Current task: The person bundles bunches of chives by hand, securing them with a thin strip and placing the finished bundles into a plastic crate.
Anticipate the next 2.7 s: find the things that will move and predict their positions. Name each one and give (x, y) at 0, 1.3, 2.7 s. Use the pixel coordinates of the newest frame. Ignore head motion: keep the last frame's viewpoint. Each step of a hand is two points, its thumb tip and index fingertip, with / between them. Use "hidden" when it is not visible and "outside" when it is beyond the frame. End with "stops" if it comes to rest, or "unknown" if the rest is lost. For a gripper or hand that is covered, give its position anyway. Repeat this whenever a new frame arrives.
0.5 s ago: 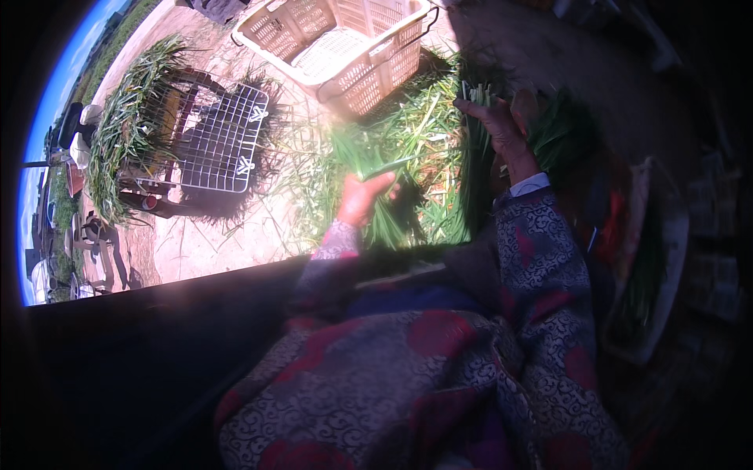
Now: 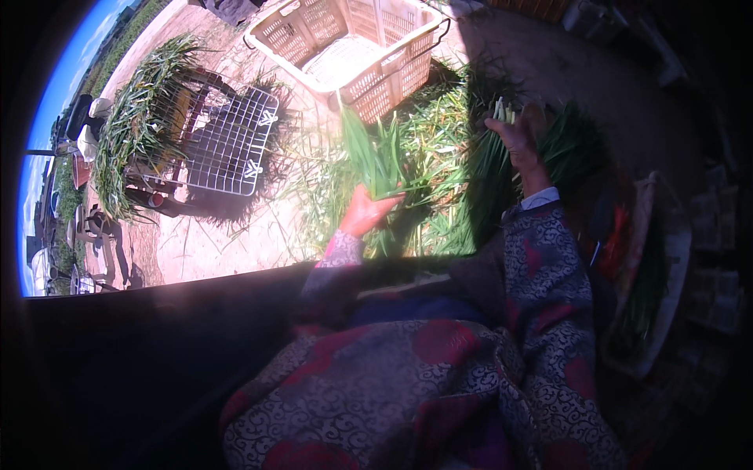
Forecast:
loose bunch of green chives: (380, 182) (382, 186) (391, 194)
bunch of green chives with aligned pale ends: (493, 170) (473, 177) (451, 197)
left hand: (401, 196)/(400, 181) (391, 175)/(404, 170) (385, 179)/(402, 181)
right hand: (480, 117)/(484, 111) (445, 123)/(449, 119) (420, 154)/(419, 150)

